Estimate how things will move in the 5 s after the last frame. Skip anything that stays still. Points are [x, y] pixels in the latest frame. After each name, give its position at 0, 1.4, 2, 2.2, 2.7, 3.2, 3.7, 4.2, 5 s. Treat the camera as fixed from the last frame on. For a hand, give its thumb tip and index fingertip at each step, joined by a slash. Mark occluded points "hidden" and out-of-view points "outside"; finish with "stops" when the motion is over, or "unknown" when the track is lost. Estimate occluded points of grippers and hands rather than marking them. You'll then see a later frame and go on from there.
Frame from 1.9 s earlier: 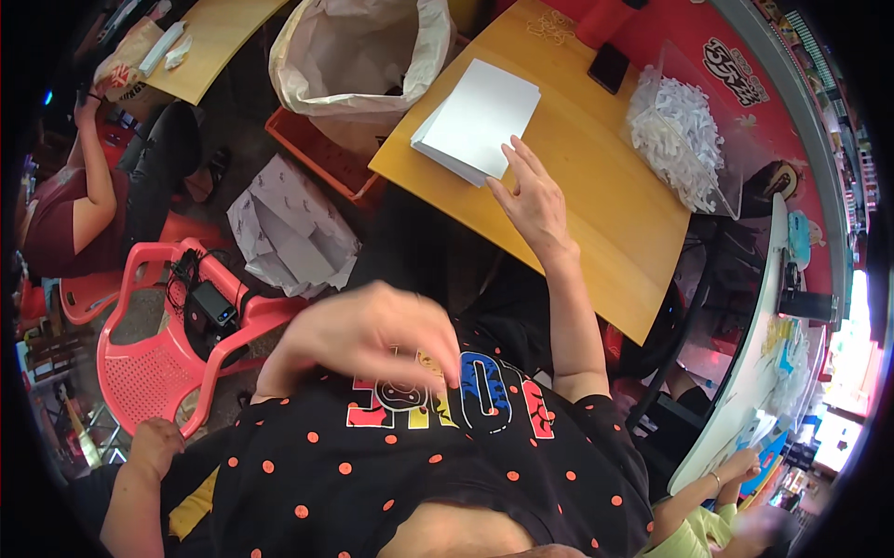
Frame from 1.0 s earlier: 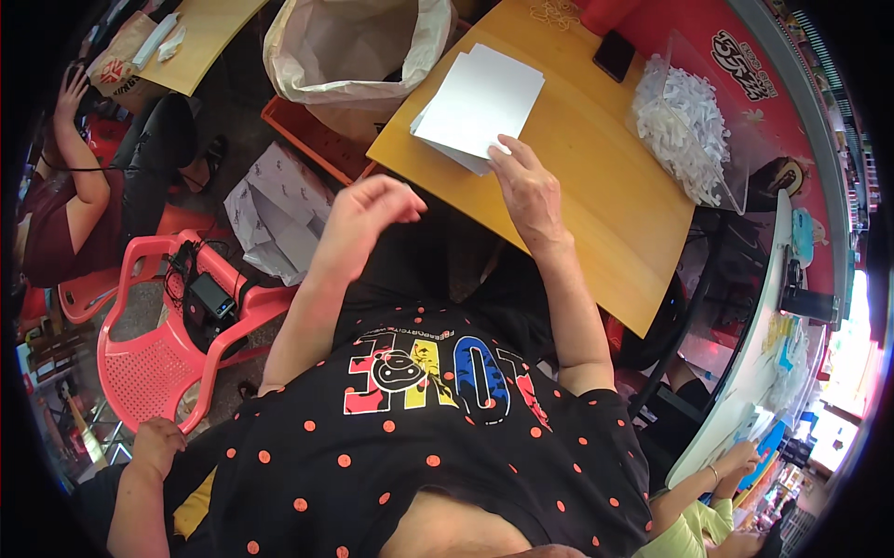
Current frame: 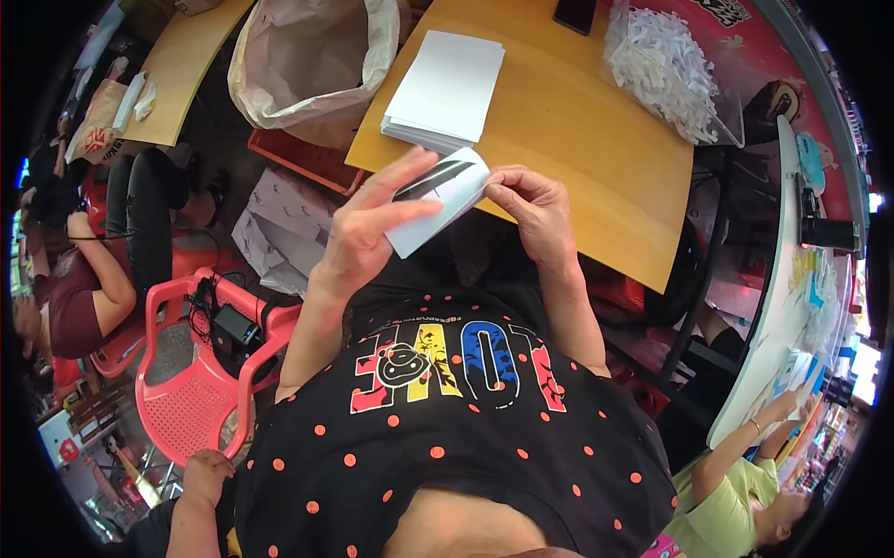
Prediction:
left hand: [403, 207]/[431, 192] [421, 211]/[432, 206] [415, 205]/[430, 199] [416, 203]/[432, 199] [413, 203]/[430, 196] [421, 210]/[433, 202] [415, 206]/[426, 203] [417, 205]/[428, 196] [436, 211]/[430, 195]
right hand: [492, 187]/[487, 183] [489, 199]/[496, 197] [488, 194]/[493, 196] [490, 193]/[491, 193] [486, 193]/[480, 190] [484, 195]/[480, 194] [477, 201]/[472, 198] [486, 204]/[490, 186] [488, 202]/[490, 197]

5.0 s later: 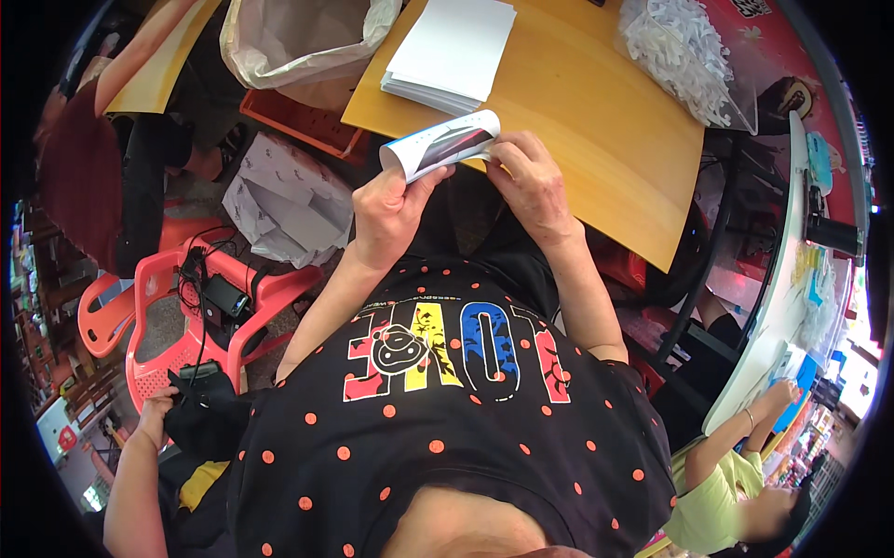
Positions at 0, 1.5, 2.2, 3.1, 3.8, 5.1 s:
printed umbrella paper sleeve: [440, 145] [440, 159] [441, 152] [401, 117] [414, 124] [440, 144]
left hand: [438, 171]/[433, 153] [430, 187]/[429, 167] [430, 174]/[426, 154] [367, 127]/[382, 120] [389, 132]/[401, 125] [393, 146]/[394, 155]
right hand: [494, 164]/[496, 158] [488, 166]/[494, 174] [473, 172]/[478, 155] [547, 69]/[547, 64] [476, 113]/[478, 102] [489, 136]/[482, 145]

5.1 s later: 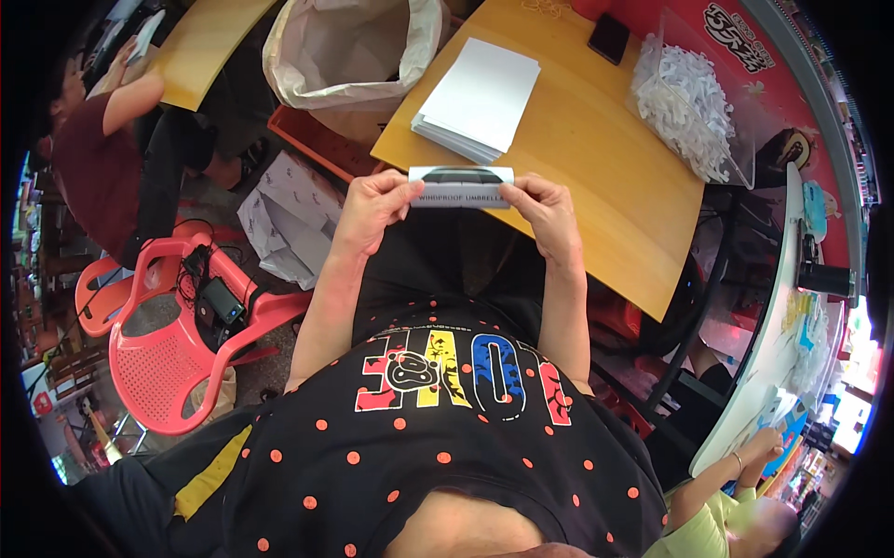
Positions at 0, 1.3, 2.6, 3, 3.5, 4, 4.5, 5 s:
printed umbrella paper sleeve: [481, 95] [473, 95] [454, 197] [461, 190] [465, 191] stops
left hand: [418, 184]/[418, 193] [396, 186]/[407, 182] [419, 206]/[448, 194] [427, 211]/[437, 205] [437, 209]/[447, 201] [428, 204]/[443, 197] [436, 206]/[456, 198] [435, 205]/[453, 197]
right hand: [507, 184]/[499, 192] [497, 152]/[490, 139] [503, 192]/[499, 190] [508, 198]/[509, 196] [506, 193]/[507, 191] [504, 193]/[504, 192] [513, 192]/[512, 192] [509, 194]/[503, 188]

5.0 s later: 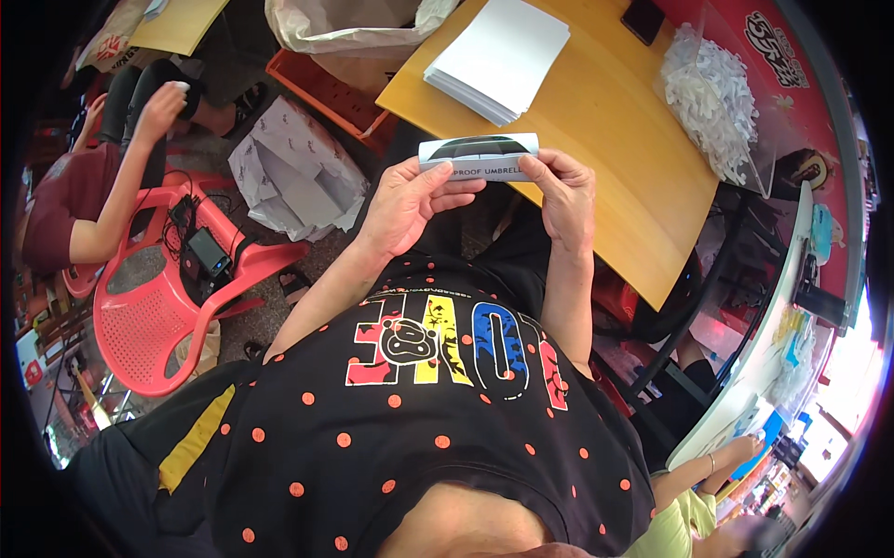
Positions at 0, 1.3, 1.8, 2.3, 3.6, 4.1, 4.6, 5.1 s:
printed umbrella paper sleeve: [478, 158] [473, 139] [475, 135] [475, 136] [473, 141] [475, 136] [475, 126] [472, 122]
white adhesive backing strip: hidden hidden hidden hidden [509, 158] [487, 168] [760, 87] hidden
left hand: [443, 163]/[463, 157] [462, 165]/[466, 146] [468, 161]/[473, 143] [470, 168]/[470, 147] [457, 170]/[457, 154] [451, 160]/[461, 144] [445, 131]/[459, 122] [437, 121]/[453, 116]
right hand: [524, 161]/[519, 153] [531, 166]/[536, 165] [529, 166]/[530, 160] [524, 163]/[529, 158] [525, 168]/[525, 171] [497, 189]/[497, 181] [767, 103]/[775, 102] [533, 146]/[542, 138]

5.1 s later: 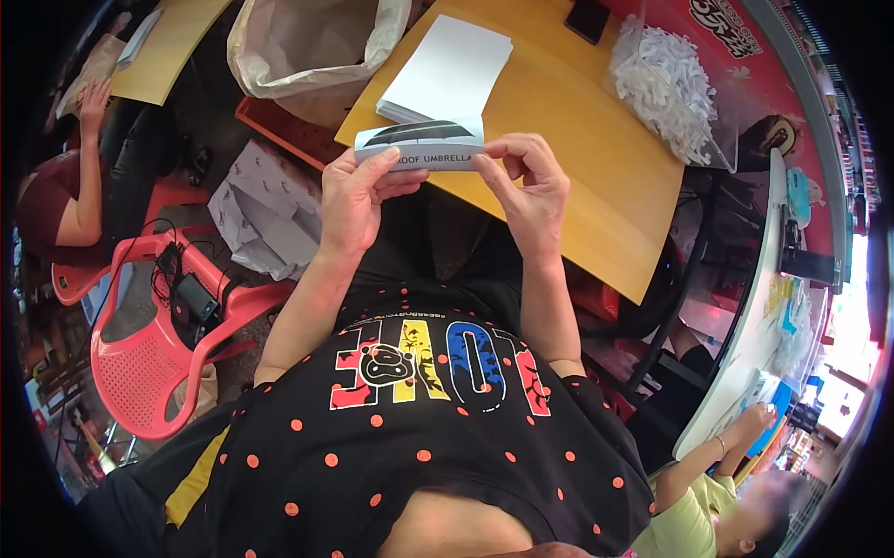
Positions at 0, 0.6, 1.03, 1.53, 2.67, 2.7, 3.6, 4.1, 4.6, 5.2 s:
printed umbrella paper sleeve: [420, 146] [422, 152] [437, 151] [447, 149] [427, 166] [417, 153] hidden hidden hidden hidden
printed umbrella paper sleeve: [448, 71] [448, 71] [448, 71] [448, 71] [448, 71] [448, 71] [447, 69] [409, 118] [410, 179] [425, 177]
left hand: [388, 150]/[404, 143] [397, 156]/[409, 149] [417, 161]/[428, 151] [422, 151]/[433, 145] [366, 149]/[377, 156] [357, 142]/[368, 148] [357, 189]/[364, 176] [344, 129]/[390, 135] [373, 192]/[399, 184] [382, 196]/[397, 191]
right hand: [481, 161]/[489, 152] [484, 153]/[489, 151] [454, 156]/[461, 142] [467, 151]/[470, 144] [515, 165]/[499, 165] [522, 163]/[505, 163] [464, 131]/[460, 126] [457, 167]/[446, 150] [483, 176]/[475, 174] [476, 174]/[477, 168]

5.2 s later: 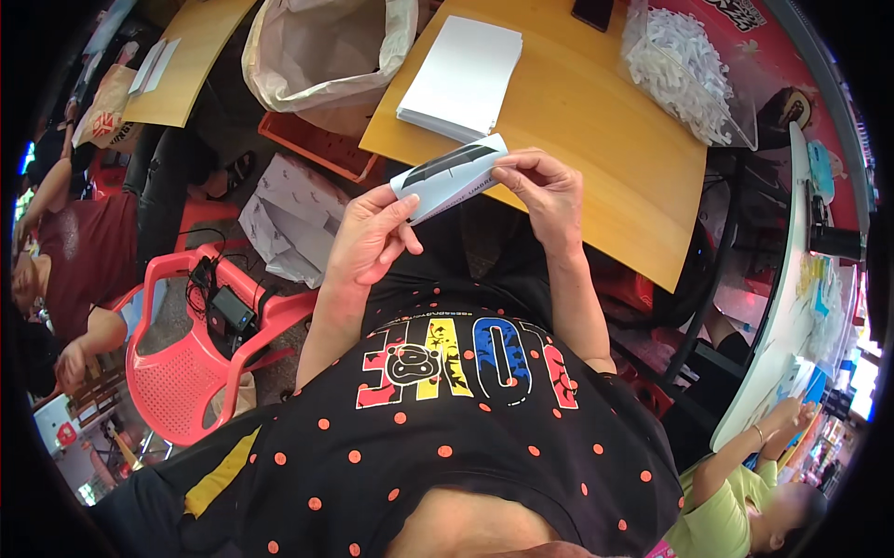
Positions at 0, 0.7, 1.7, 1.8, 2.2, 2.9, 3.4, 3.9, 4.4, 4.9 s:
left hand: [408, 199]/[423, 193] [424, 191]/[431, 179] [429, 193]/[439, 182] [427, 191]/[439, 181] [423, 187]/[441, 182] [432, 193]/[438, 181] [437, 192]/[440, 187] [433, 197]/[436, 181] [429, 199]/[430, 186] [434, 202]/[432, 190]

